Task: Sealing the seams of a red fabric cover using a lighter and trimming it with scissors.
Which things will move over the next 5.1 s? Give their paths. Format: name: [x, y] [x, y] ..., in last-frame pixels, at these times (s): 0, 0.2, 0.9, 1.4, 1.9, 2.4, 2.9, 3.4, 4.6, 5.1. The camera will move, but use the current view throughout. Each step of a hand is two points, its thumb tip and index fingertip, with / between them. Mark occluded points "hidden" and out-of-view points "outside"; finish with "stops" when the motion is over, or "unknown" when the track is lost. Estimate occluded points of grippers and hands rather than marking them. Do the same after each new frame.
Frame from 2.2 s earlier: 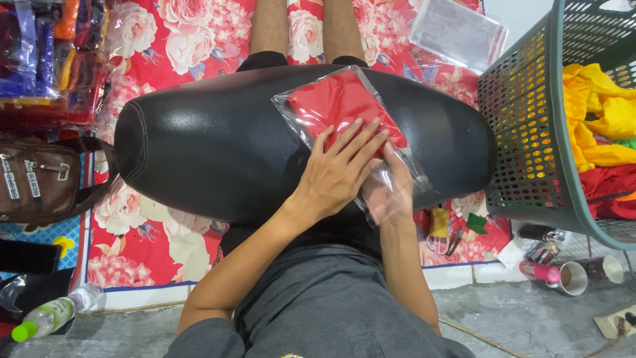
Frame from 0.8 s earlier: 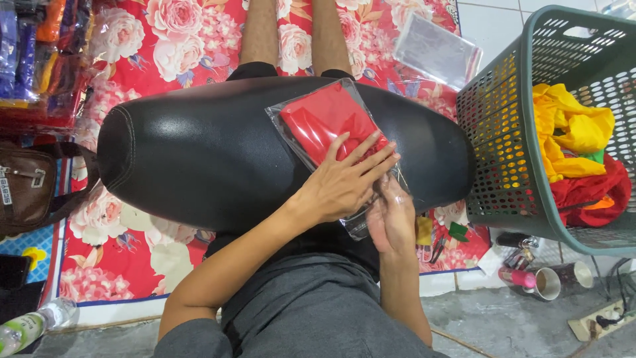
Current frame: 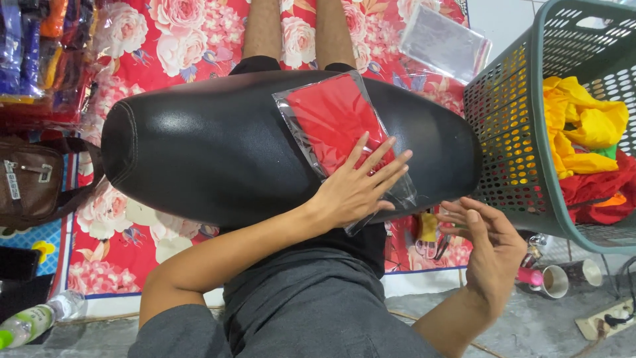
left hand: [393, 207]/[409, 166] [391, 211]/[410, 168] [387, 199]/[388, 172] [386, 199]/[382, 178] [391, 197]/[390, 173] [393, 199]/[391, 172] [394, 217]/[404, 161] [380, 192]/[385, 151] [350, 174]/[336, 190] [332, 176]/[318, 177]
right hand: [469, 209]/[460, 200] [458, 203]/[452, 197] [366, 151]/[363, 140] [325, 164]/[313, 134] [318, 146]/[311, 109] [316, 147]/[310, 108] [410, 159]/[408, 163] [405, 161]/[398, 167] [380, 162]/[389, 149] [371, 164]/[389, 136]

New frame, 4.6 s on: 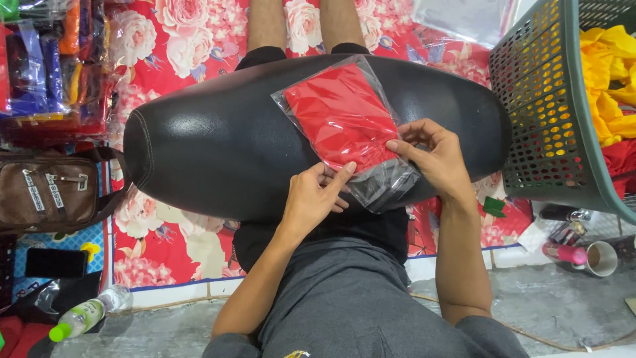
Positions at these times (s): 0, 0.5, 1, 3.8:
folded red cover in clear plastic bag: [348, 127] [347, 128] [284, 101] outside
left hand: [354, 163]/[343, 180] [337, 167]/[323, 168] [279, 156]/[268, 129] outside
right hand: [389, 146]/[399, 132] [379, 150]/[397, 118] [311, 124]/[334, 93] [397, 66]/[406, 61]

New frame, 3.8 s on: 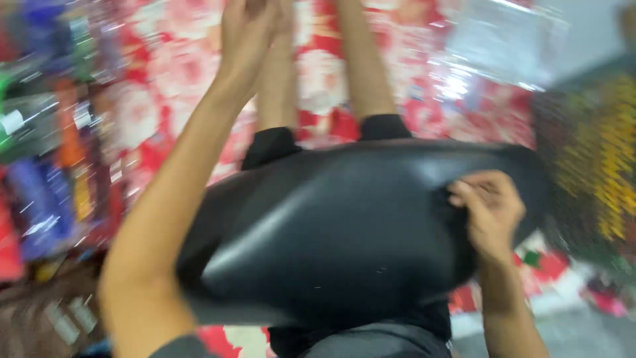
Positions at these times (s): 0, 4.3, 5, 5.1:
red fabric cover with black trim and strap: hidden outside [378, 322] [375, 324]
left hand: [304, 31]/[304, 19] outside [248, 351]/[247, 327] [253, 348]/[248, 321]
right hand: [458, 184]/[470, 181] outside [494, 287]/[532, 260] [487, 300]/[524, 266]

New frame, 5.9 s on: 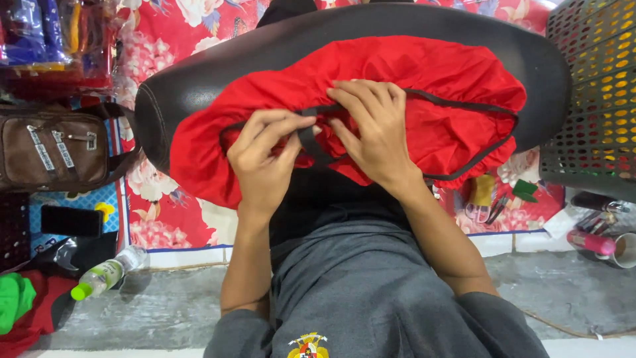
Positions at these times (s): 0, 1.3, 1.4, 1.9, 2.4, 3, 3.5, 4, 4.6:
red fabric cover with black trim and strap: [353, 114] [387, 130] [392, 128] [403, 130] [406, 128] [409, 137] [409, 135] stops
left hand: [305, 125]/[309, 120] [337, 142]/[350, 137] [342, 147]/[353, 143] [361, 173]/[370, 160] [368, 168]/[379, 129] [371, 175]/[370, 161] [363, 162]/[368, 160] [356, 151]/[358, 151] [366, 149]/[369, 149]
right hand: [334, 113]/[329, 95] [377, 154]/[395, 142] [371, 158]/[388, 141] [388, 153]/[392, 137] [365, 172]/[383, 154] [374, 173]/[392, 150] [372, 172]/[384, 148] [373, 169]/[383, 142] [369, 161]/[364, 165]

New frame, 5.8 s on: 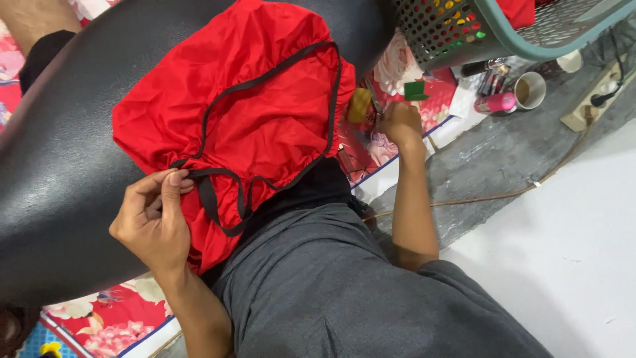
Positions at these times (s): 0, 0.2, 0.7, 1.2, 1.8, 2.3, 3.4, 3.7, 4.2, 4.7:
red fabric cover with black trim and strap: [243, 119] [244, 119] [233, 131] [231, 136] [229, 132] [228, 133] [221, 142] stops
pink-handled scissors: [374, 121] [373, 124] [380, 130] [416, 118] [227, 176] [228, 168] [239, 161] [285, 152] [299, 158] [195, 165]
left hand: [171, 172]/[170, 175] [166, 173]/[167, 173] [137, 191]/[141, 189] [135, 201]/[137, 198] [137, 203]/[137, 199] [134, 206]/[136, 203] [108, 221]/[114, 216] outside/[32, 319] [95, 356]/[73, 346] [105, 252]/[82, 238]
right hand: [379, 129]/[387, 126] [373, 136]/[383, 122] [384, 141]/[389, 126] [430, 161]/[425, 132] [296, 182]/[263, 152] [303, 169]/[264, 141] [315, 158]/[276, 138] [342, 163]/[319, 136] [346, 177]/[329, 143] [245, 197]/[234, 154]

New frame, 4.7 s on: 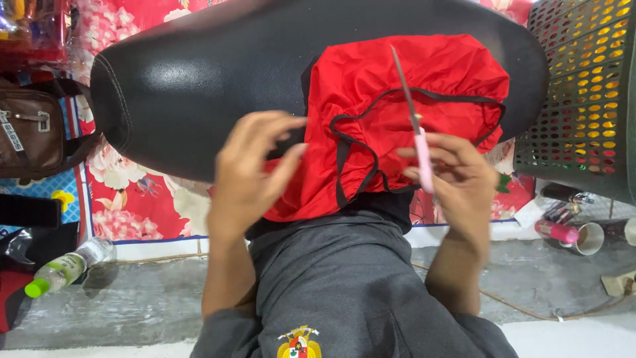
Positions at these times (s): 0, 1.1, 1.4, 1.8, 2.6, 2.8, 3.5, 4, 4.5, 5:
pink-handled scissors: [417, 126] [394, 127] [399, 144] [401, 163] [402, 162] [399, 162] [393, 160] [392, 160] [401, 161] [400, 158]
left hand: [301, 145]/[302, 124] [356, 154]/[346, 112] [351, 142]/[334, 104] [344, 134]/[326, 99] [345, 131]/[327, 97] [345, 131]/[327, 98] [344, 130]/[329, 97] [344, 129]/[328, 97] [345, 126]/[330, 97] [344, 127]/[338, 118]
right hand: [405, 174]/[423, 137] [359, 161]/[399, 130] [382, 179]/[414, 146] [407, 191]/[421, 168] [415, 187]/[423, 170] [411, 187]/[418, 169] [403, 188]/[411, 167] [401, 188]/[411, 166] [401, 192]/[417, 165] [403, 190]/[417, 164]

